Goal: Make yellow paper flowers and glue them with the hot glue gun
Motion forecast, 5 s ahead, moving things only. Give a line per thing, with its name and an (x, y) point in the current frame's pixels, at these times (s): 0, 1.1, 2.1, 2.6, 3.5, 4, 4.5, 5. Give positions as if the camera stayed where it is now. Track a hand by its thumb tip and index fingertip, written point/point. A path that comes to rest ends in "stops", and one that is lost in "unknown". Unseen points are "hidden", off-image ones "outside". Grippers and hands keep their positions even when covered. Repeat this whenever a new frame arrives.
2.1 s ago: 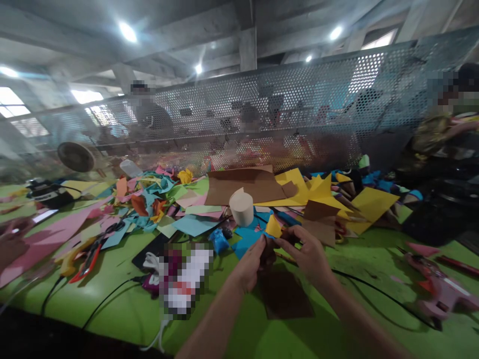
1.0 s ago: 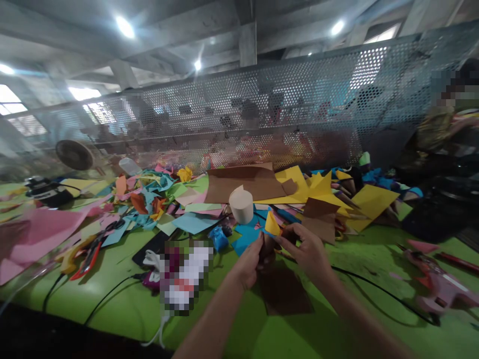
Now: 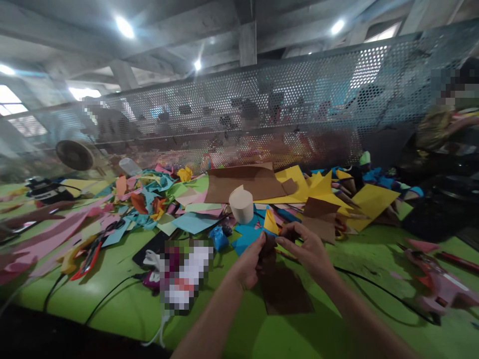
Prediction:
left hand: (265, 231)/(267, 251) (264, 230)/(273, 251) (273, 237)/(273, 245) (270, 234)/(263, 238) (271, 235)/(262, 237) (269, 238)/(261, 238) (269, 239)/(259, 240) (264, 239)/(259, 238)
right hand: (277, 236)/(283, 238) (279, 233)/(285, 238) (276, 233)/(285, 238) (274, 253)/(272, 249) (268, 257)/(269, 251) stops

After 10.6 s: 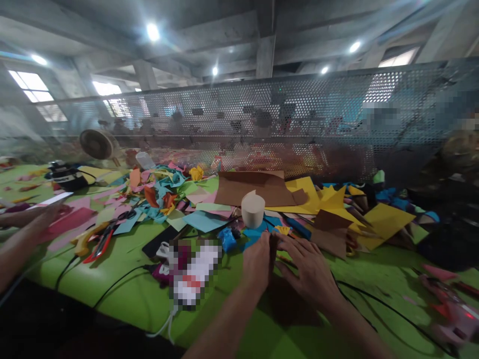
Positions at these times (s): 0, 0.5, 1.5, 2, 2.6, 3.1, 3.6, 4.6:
right hand: (279, 260)/(276, 251) (279, 258)/(275, 245) (280, 257)/(276, 244) (283, 257)/(278, 243) (290, 256)/(284, 246) (288, 255)/(284, 248) (287, 255)/(283, 247) (288, 254)/(283, 241)

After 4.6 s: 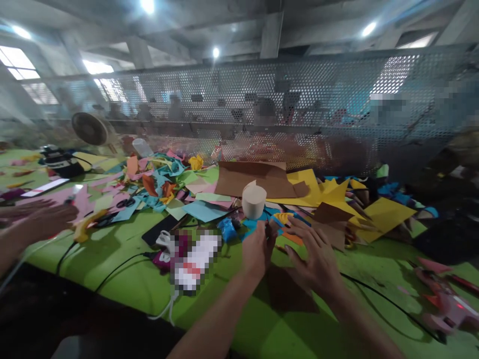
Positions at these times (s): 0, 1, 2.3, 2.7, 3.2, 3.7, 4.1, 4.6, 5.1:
left hand: (274, 233)/(269, 229) (275, 226)/(274, 228) (272, 222)/(275, 227) (268, 221)/(275, 235) (285, 234)/(275, 228) (284, 242)/(281, 229) (286, 239)/(287, 236) (287, 241)/(286, 234) (286, 249)/(287, 236)
right hand: (288, 245)/(284, 233) (282, 251)/(272, 235) (281, 253)/(272, 240) (287, 244)/(285, 239) (282, 237)/(281, 228) (280, 235)/(282, 225) (284, 235)/(283, 229) stops

